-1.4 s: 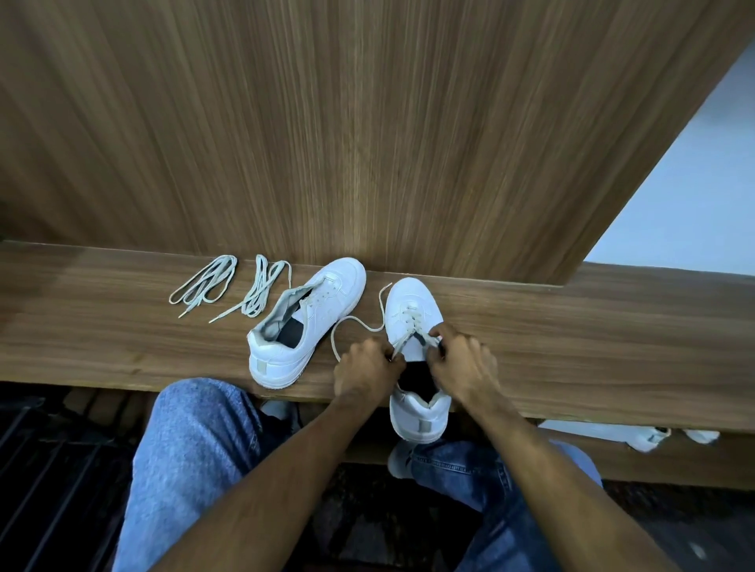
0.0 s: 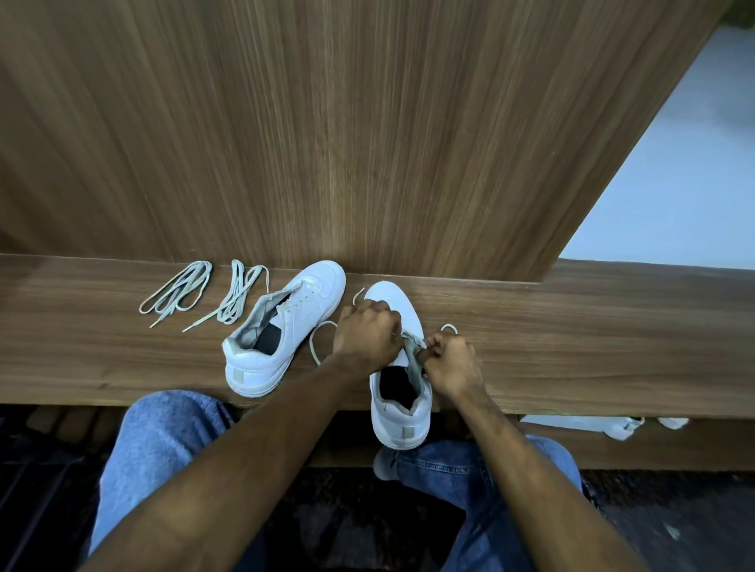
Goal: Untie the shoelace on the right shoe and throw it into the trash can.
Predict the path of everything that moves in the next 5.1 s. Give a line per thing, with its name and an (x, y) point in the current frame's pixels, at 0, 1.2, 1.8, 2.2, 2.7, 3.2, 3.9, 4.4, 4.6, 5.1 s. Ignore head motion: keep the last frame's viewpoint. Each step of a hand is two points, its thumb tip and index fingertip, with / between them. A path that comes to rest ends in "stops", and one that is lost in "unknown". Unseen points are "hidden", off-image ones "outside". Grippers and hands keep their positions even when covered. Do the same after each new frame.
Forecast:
old white shoelace: (401, 336) (386, 338) (366, 329) (369, 322) (365, 326) (374, 328) (382, 324) (413, 324) (387, 332) (407, 325)
left hand: (399, 331)/(395, 326) (383, 296)/(376, 266) (353, 243)/(358, 241) (392, 350)/(384, 345) (388, 348)/(373, 364) (388, 349)/(375, 354) stops
right hand: (420, 348)/(424, 356) (419, 350)/(423, 360) (421, 351)/(425, 360) (418, 353)/(420, 359) (393, 342)/(393, 332) (400, 341)/(396, 323) (396, 347)/(395, 325) (463, 297)/(463, 285) (399, 345)/(398, 324) (460, 295)/(449, 292)

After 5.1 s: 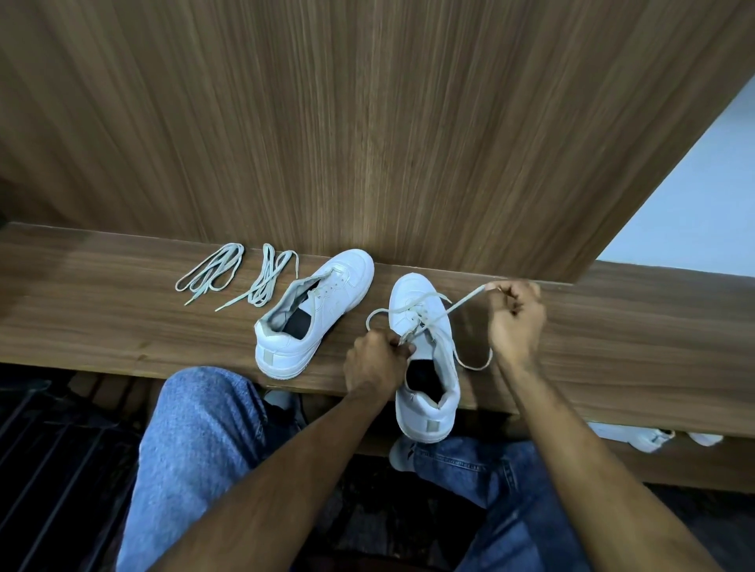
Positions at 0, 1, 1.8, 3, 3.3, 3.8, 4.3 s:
old white shoelace: (439, 318) (418, 318) (433, 326) (417, 324) (427, 324) (421, 326) (414, 316)
left hand: (413, 341)/(399, 347) (410, 342)/(399, 352) (416, 329)/(423, 315) (416, 298)/(413, 283) (414, 302)/(415, 300) (423, 300)/(420, 291) (383, 251)/(388, 253)
right hand: (495, 292)/(484, 287) (430, 337)/(439, 326) (449, 341)/(443, 346) stops

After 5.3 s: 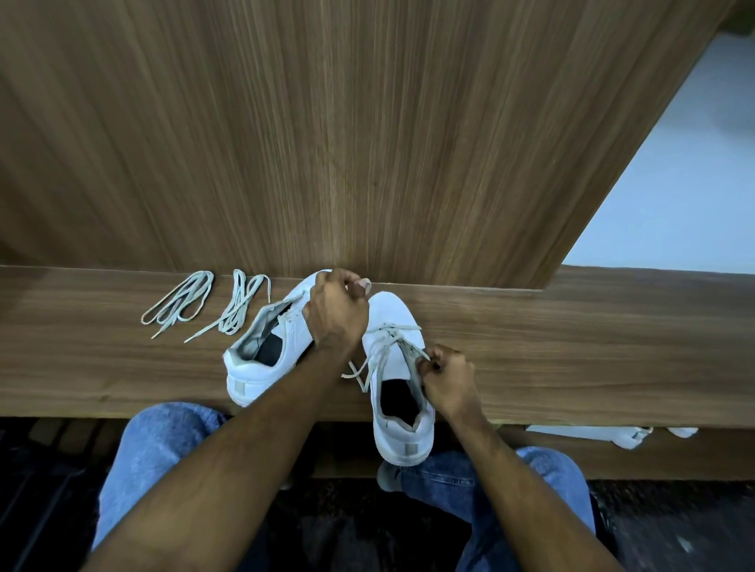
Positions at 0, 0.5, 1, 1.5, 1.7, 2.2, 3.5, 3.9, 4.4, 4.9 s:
old white shoelace: (380, 341) (375, 334) (368, 334) (368, 337) (366, 334) (368, 337) (406, 341) (392, 338) (398, 334) (389, 332)
left hand: (362, 281)/(361, 281) (384, 350)/(369, 362) (378, 352)/(363, 361) (377, 355)/(367, 356) (375, 356)/(366, 354) (375, 358)/(362, 357) (372, 357)/(361, 360) (373, 357)/(366, 359) (383, 340)/(389, 315) (360, 323)/(364, 315)
right hand: (424, 360)/(418, 371) (422, 363)/(415, 351) (402, 335)/(400, 337) (390, 349)/(389, 332) (389, 342)/(385, 343) (392, 352)/(389, 335) (452, 286)/(450, 282) (407, 352)/(405, 344) (415, 350)/(408, 348) (418, 351)/(410, 352)

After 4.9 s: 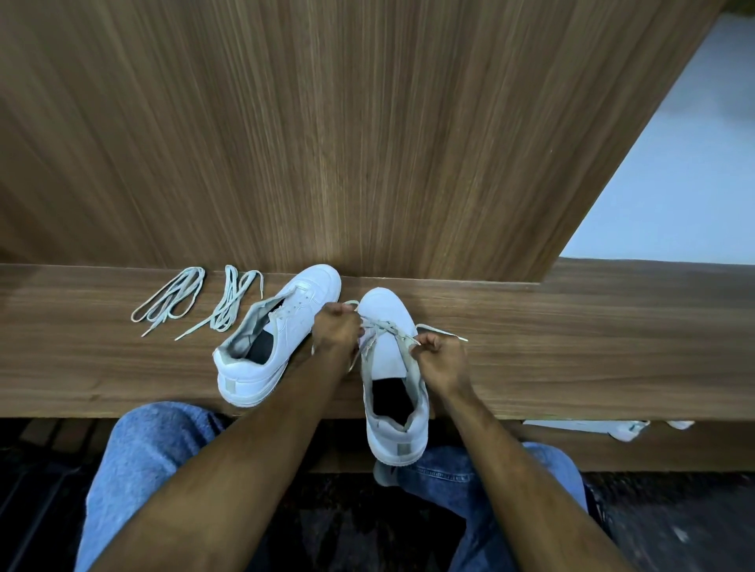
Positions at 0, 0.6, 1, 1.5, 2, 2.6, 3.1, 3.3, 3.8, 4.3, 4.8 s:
old white shoelace: (383, 328) (397, 330) (394, 332) (382, 323) (341, 327) (374, 332) (371, 334) (366, 334) (364, 322) (377, 324) (370, 325)
left hand: (353, 318)/(358, 311) (386, 300)/(385, 307) (385, 313)/(378, 301) (340, 258)/(348, 255) (385, 320)/(378, 305) (371, 269)/(363, 250) (372, 273)/(376, 274) (374, 287)/(364, 284) (370, 341)/(364, 345) (370, 343)/(362, 343) (367, 346)/(357, 344)
right hand: (413, 347)/(405, 348) (411, 346)/(405, 353) (412, 347)/(405, 351) (413, 348)/(406, 349) (411, 346)/(405, 349) (413, 349)/(406, 351) (414, 349)/(407, 352) (413, 348)/(406, 351) (400, 342)/(392, 313) (425, 321)/(425, 318) (397, 309)/(389, 311)

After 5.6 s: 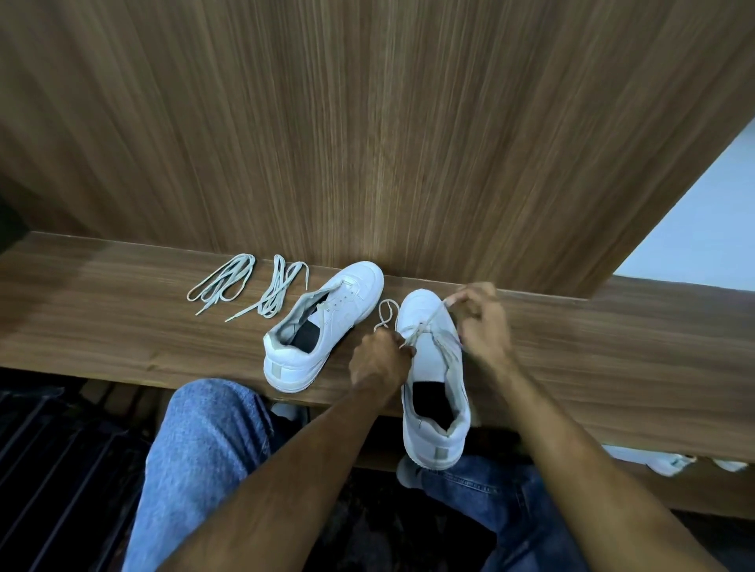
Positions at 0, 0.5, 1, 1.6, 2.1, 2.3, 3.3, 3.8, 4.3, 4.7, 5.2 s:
white sneaker: (431, 377) (431, 378) (432, 377) (432, 378) (433, 377) (433, 378) (433, 377) (433, 377) (436, 375) (437, 375) (446, 382)
old white shoelace: (421, 327) (424, 328) (459, 343) (451, 321) (446, 332) (443, 332) (444, 331) (488, 327) (472, 335) (467, 333) (599, 343)
left hand: (412, 346)/(400, 344) (410, 348)/(399, 344) (413, 346)/(403, 343) (414, 347)/(404, 345) (413, 346)/(401, 345) (415, 346)/(404, 345) (416, 347)/(406, 343) (416, 345)/(401, 345) (420, 346)/(413, 343) (416, 347)/(411, 347) (622, 369)/(620, 303)
right hand: (454, 306)/(441, 306) (420, 345)/(418, 328) (514, 267)/(506, 264) (457, 301)/(449, 298) (444, 328)/(438, 328) (453, 343)/(449, 347) (448, 335)/(446, 339) (495, 275)/(484, 273) (461, 345)/(458, 326) (477, 348)/(469, 345) (613, 321)/(611, 310)

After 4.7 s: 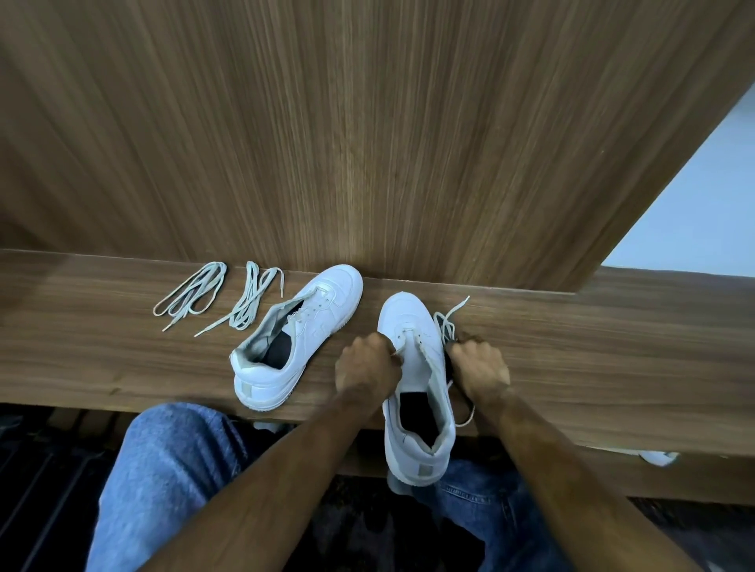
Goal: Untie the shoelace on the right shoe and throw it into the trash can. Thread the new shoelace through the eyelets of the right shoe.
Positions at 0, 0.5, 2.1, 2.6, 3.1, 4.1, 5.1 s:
old white shoelace: (449, 336) (583, 348) hidden hidden hidden hidden hidden
new white shoelace: (250, 297) (250, 297) (250, 297) (249, 293) (247, 288) (430, 298) (462, 340)
left hand: (395, 356)/(390, 355) (607, 377)/(604, 303) (314, 288)/(325, 283) unknown
right hand: (460, 352)/(452, 348) (597, 324)/(595, 312) (379, 354)/(381, 325) (365, 358)/(374, 330) (367, 354)/(372, 331) (492, 311)/(496, 299) (488, 345)/(486, 313)

